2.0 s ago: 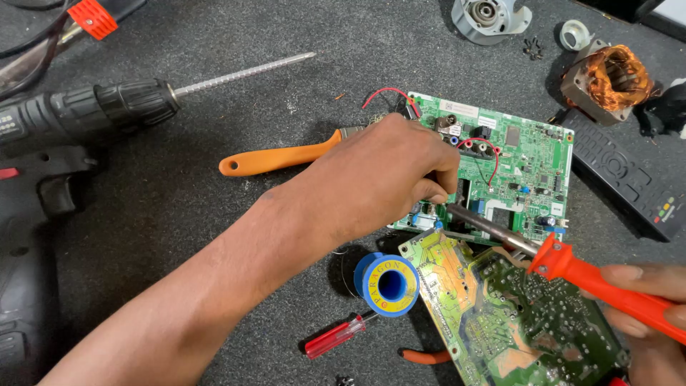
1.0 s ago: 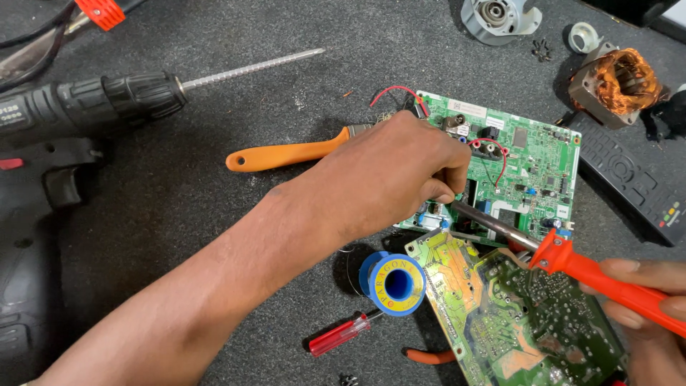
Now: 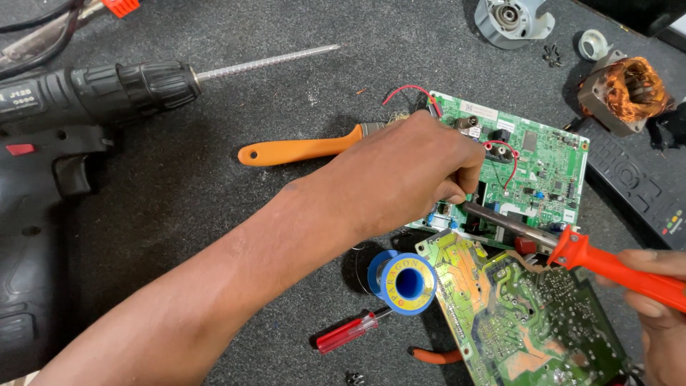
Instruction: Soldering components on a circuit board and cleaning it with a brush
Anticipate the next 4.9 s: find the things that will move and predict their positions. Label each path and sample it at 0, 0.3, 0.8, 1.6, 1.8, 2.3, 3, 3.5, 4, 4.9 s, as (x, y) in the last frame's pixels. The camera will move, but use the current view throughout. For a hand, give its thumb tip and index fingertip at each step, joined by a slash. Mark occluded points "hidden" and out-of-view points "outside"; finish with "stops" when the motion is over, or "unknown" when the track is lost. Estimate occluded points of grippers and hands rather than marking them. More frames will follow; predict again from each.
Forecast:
right hand: (645, 280)/(634, 251) (634, 283)/(639, 241) (666, 288)/(655, 261) (656, 298)/(660, 281) (674, 300)/(657, 273) (632, 296)/(629, 266) (643, 300)/(623, 270) (643, 302)/(628, 272) (669, 297)/(633, 272) (660, 302)/(634, 270)

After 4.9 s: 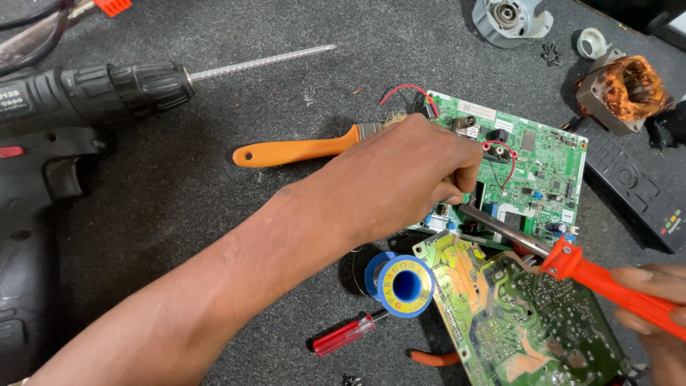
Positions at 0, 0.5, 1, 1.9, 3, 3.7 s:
right hand: (658, 301)/(633, 270) (651, 316)/(662, 299) (655, 311)/(639, 281) (636, 308)/(661, 308) (635, 304)/(643, 275) (673, 313)/(645, 291)

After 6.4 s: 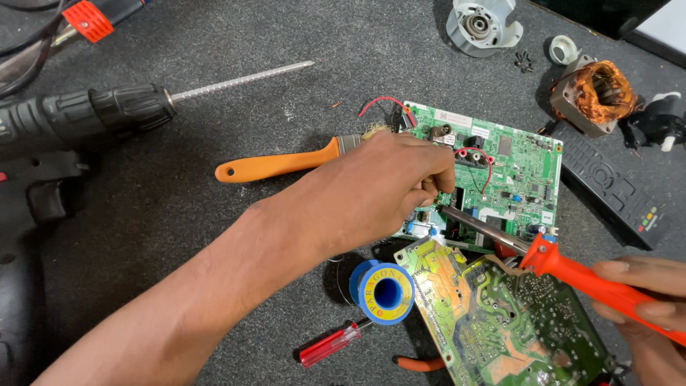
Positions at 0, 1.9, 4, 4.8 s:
left hand: (421, 188)/(438, 196) (426, 200)/(436, 201) (428, 201)/(429, 205) (429, 204)/(429, 208)
right hand: (639, 303)/(618, 277) (647, 306)/(618, 272) (646, 320)/(616, 274) (616, 305)/(620, 283)

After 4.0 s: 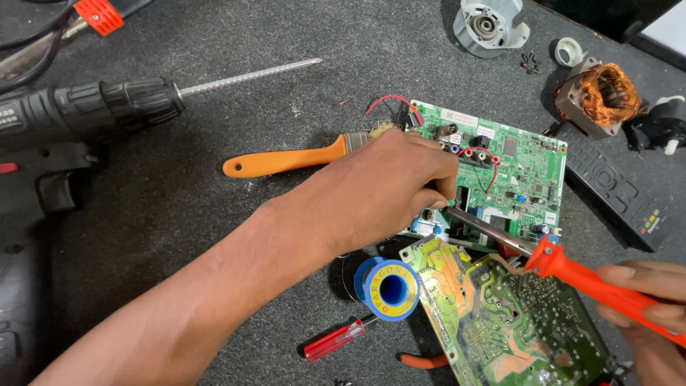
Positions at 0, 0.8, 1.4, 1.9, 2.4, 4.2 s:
right hand: (646, 321)/(616, 275) (617, 305)/(622, 283) (639, 305)/(628, 288) (633, 305)/(634, 286) (650, 314)/(614, 275) (655, 321)/(622, 267)

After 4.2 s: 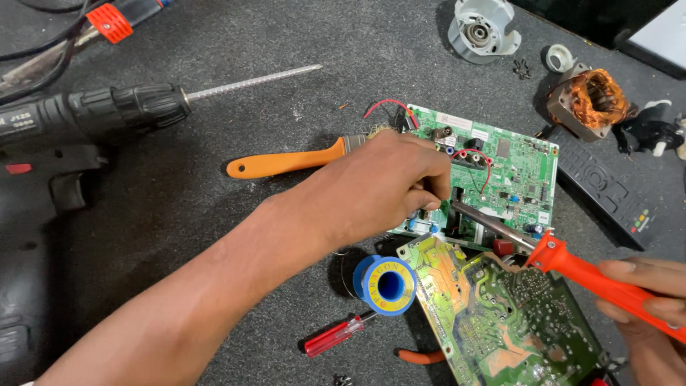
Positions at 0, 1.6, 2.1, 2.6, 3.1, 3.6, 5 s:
orange-handled soldering iron: (552, 255) (586, 235) (585, 232) (576, 234) (566, 237) (565, 230) (557, 199)
thin silver solder wire: (342, 261) (342, 261) (342, 261) (342, 261) (337, 249) (357, 241) (352, 239)
left hand: (433, 202)/(428, 203) (393, 237)/(351, 228) (386, 204)/(351, 207) (362, 219)/(318, 192) (343, 201)/(322, 211) (363, 187)/(359, 202) (389, 190)/(370, 195)
right hand: (648, 319)/(616, 266) (646, 278)/(651, 268) (633, 278)/(649, 255) unknown

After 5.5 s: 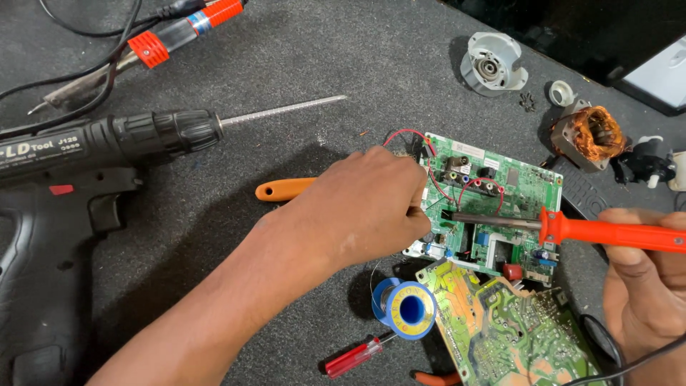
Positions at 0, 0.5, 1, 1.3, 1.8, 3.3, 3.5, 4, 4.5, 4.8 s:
right hand: (627, 246)/(658, 219) (626, 244)/(659, 216) (626, 244)/(659, 215) (625, 242)/(654, 212) (622, 239)/(651, 212) (626, 235)/(653, 208) (627, 234)/(653, 210) (628, 232)/(650, 214) (630, 226)/(646, 211) (628, 224)/(635, 212)

